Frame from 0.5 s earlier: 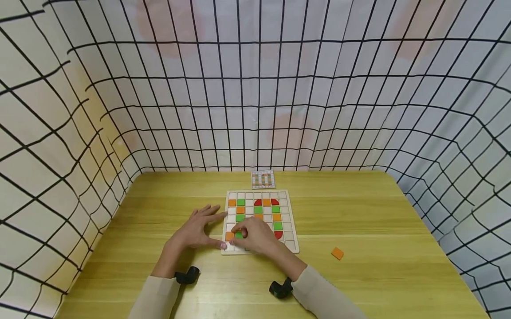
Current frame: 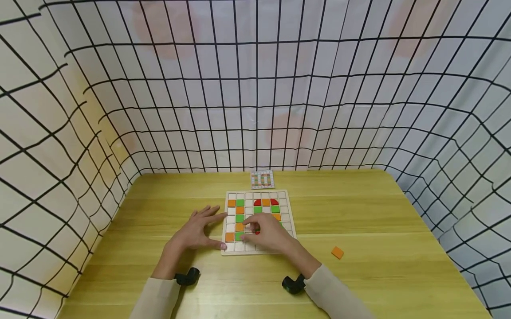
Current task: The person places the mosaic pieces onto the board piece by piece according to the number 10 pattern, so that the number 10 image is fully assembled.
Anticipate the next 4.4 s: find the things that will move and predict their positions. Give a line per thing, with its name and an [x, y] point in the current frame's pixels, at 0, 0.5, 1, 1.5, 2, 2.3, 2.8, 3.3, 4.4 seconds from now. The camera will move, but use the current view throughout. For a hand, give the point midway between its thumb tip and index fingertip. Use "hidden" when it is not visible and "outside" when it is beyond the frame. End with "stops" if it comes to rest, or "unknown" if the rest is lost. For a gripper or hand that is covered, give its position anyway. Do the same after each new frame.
orange square mosaic tile: [338, 253] [338, 253] [338, 252] [338, 251] [338, 251] [337, 248] [328, 243] [304, 231] hidden
right hand: [247, 231] [276, 227] [310, 228] [330, 241] [340, 249] [341, 248] [331, 243] [307, 232] unknown

